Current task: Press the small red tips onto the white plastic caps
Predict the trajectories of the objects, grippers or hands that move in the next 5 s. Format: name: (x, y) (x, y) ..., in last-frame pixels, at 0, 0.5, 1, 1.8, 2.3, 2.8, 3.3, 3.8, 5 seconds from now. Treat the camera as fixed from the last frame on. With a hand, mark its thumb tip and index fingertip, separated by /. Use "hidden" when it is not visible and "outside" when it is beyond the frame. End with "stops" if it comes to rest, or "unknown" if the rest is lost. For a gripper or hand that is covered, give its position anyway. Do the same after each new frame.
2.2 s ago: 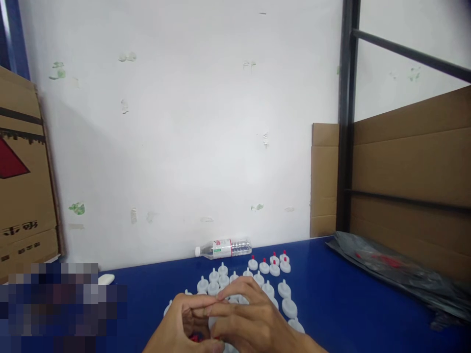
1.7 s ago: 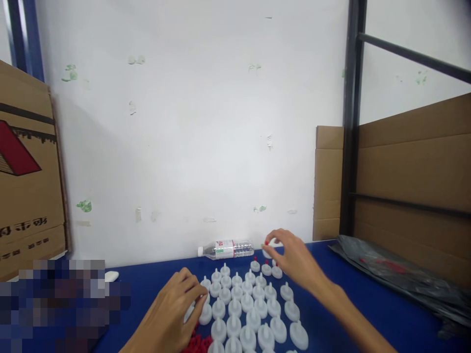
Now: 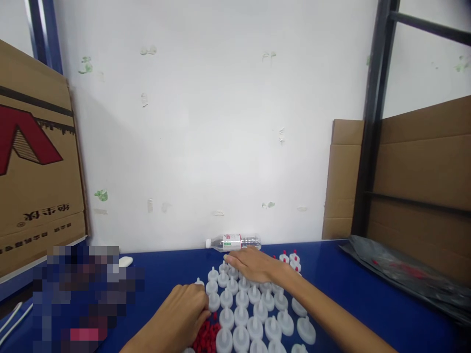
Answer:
white plastic cap: hidden (255, 256) (256, 258) (236, 284) (231, 290) (233, 291) (273, 249) (270, 254) (269, 255)
small red tip: hidden hidden hidden (226, 282) (246, 265) (262, 252) (274, 242) hidden (270, 248)
left hand: (203, 308)/(201, 322) (211, 310)/(222, 314) (214, 305)/(219, 313) (220, 286)/(234, 282) (225, 289)/(224, 311) (224, 290)/(222, 311) (212, 287)/(207, 306) (208, 290)/(210, 301) (222, 290)/(227, 288)
right hand: (227, 258)/(233, 270) (251, 251)/(248, 257) (256, 264)/(248, 255) (240, 297)/(233, 283) (245, 293)/(236, 302) (242, 301)/(230, 303) (274, 244)/(273, 259) (268, 245)/(267, 252) (239, 314)/(237, 284)

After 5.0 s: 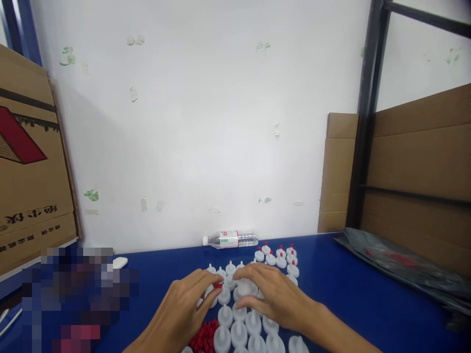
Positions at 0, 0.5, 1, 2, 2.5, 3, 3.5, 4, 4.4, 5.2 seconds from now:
white plastic cap: (245, 288) (239, 294) (234, 299) (275, 256) (284, 246) (284, 247) stops
white plastic cap: (292, 281) (292, 281) (292, 281) (292, 281) (292, 281) (292, 281) (292, 281) (277, 245) (268, 252) (240, 293)
small red tip: (219, 286) (226, 293) (227, 298) hidden hidden hidden hidden hidden hidden (281, 242)
left hand: (218, 287)/(224, 285) (224, 294)/(231, 298) (220, 296)/(221, 319) (209, 278)/(210, 292) (213, 284)/(216, 291) (202, 282)/(215, 267) (210, 285)/(215, 291) (210, 308)/(214, 323) (212, 315)/(217, 326) (216, 295)/(221, 296)
right hand: (236, 309)/(233, 280) (231, 320)/(223, 286) (231, 307)/(233, 318) (289, 233)/(290, 235) (282, 242)/(283, 236) (282, 242)/(283, 235) (288, 264)/(285, 263) (277, 243)/(276, 247) (264, 253)/(262, 253) (236, 307)/(233, 285)

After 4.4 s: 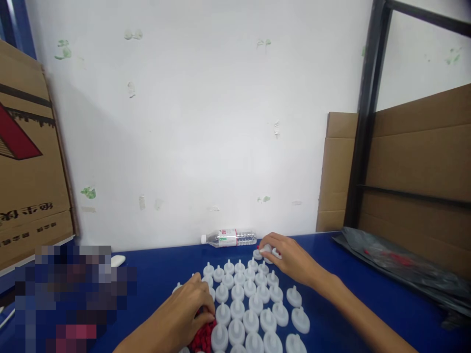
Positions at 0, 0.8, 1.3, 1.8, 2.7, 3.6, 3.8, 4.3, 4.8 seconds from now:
white plastic cap: (266, 251) (238, 292) (236, 294) (235, 289) (285, 279) hidden hidden (284, 280) (284, 280)
white plastic cap: hidden hidden hidden hidden hidden (260, 255) (261, 257) (236, 287) (234, 288)
small red tip: hidden (216, 291) (225, 292) (226, 290) hidden hidden hidden (285, 271) (285, 271)
small red tip: hidden hidden hidden hidden hidden hidden hidden (216, 270) (222, 287)
left hand: (209, 313)/(214, 324) (214, 294)/(218, 294) (226, 293)/(228, 299) (224, 289)/(225, 304) (200, 279)/(202, 291) (194, 306)/(199, 317) (200, 298)/(204, 305) (219, 272)/(220, 277) (222, 284)/(227, 297)
right hand: (262, 251)/(260, 252) (233, 306)/(231, 284) (228, 315)/(227, 286) (232, 300)/(226, 285) (271, 259)/(272, 266) (259, 254)/(259, 256) (257, 260)/(258, 254) (239, 296)/(232, 282) (244, 296)/(232, 299)

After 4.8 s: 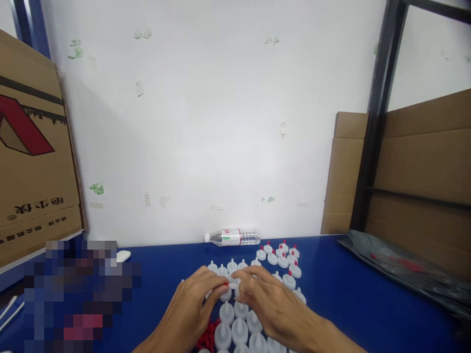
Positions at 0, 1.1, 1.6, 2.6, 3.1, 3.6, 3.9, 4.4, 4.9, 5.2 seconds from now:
white plastic cap: (238, 287) hidden hidden hidden (270, 269) stops
white plastic cap: hidden hidden hidden (253, 268) (239, 290) (238, 287) (239, 295) hidden hidden hidden
small red tip: (226, 285) hidden hidden hidden (271, 262) stops
small red tip: hidden hidden hidden hidden (224, 290) (226, 287) (228, 293) (260, 240) hidden hidden
left hand: (226, 283)/(231, 296) (206, 278)/(200, 295) (197, 299)/(201, 307) (209, 282)/(213, 286) (229, 291)/(231, 289) (227, 288)/(230, 291) (226, 290)/(226, 311) (198, 262)/(199, 270) (199, 271)/(193, 288) (203, 281)/(192, 301)
right hand: (248, 295)/(236, 297) (267, 255)/(278, 274) (259, 268)/(252, 267) (252, 274)/(244, 266) (241, 304)/(235, 291) (237, 305)/(242, 295) (241, 308)/(243, 311) (262, 254)/(253, 252) (262, 255)/(261, 268) (263, 253)/(264, 270)

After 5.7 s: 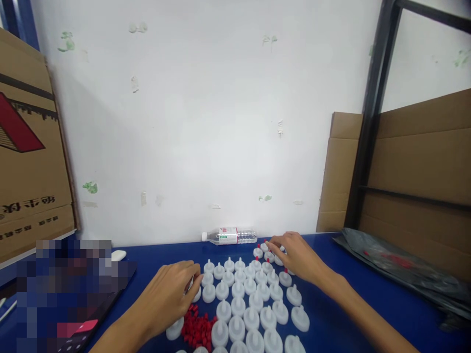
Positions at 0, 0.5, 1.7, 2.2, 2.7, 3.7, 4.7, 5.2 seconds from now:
white plastic cap: hidden hidden (243, 270) (243, 274) (233, 285) (246, 253) (236, 256) (236, 256)
left hand: (200, 274)/(192, 292) (201, 288)/(200, 302) (188, 311)/(194, 316) (198, 299)/(202, 304) (219, 284)/(232, 283) (192, 260)/(193, 270) (186, 297)/(192, 309) (187, 296)/(191, 308)
right hand: (267, 243)/(268, 252) (242, 264)/(240, 273) (243, 277)/(236, 267) (244, 279)/(236, 273) (238, 295)/(227, 280) (252, 260)/(239, 254) (233, 255)/(232, 266) (247, 257)/(238, 259)

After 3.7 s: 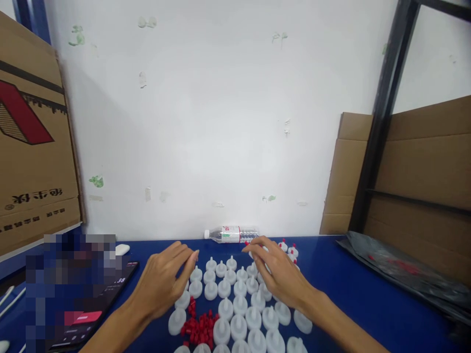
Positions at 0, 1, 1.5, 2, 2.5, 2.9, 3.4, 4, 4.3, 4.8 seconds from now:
white plastic cap: (252, 252) (242, 255) (242, 255) (242, 255) (242, 255) (242, 255) (242, 255) hidden hidden hidden
white plastic cap: hidden hidden hidden (250, 264) (234, 279) (230, 283) (227, 289) (237, 261) (233, 260) hidden
left hand: (196, 256)/(197, 266) (189, 293)/(195, 305) (191, 292)/(194, 304) (200, 295)/(201, 305) (219, 272)/(225, 277) (219, 278)/(225, 287) (217, 285)/(223, 303) (200, 266)/(197, 285) (201, 265)/(197, 285) (191, 285)/(191, 293)
right hand: (256, 259)/(243, 253) (237, 253)/(235, 264) (251, 256)/(241, 258) (245, 268)/(239, 260) (232, 296)/(223, 265) (235, 288)/(222, 258) (230, 294)/(215, 270) (240, 265)/(231, 253) (237, 262)/(226, 258) (212, 246)/(211, 248)

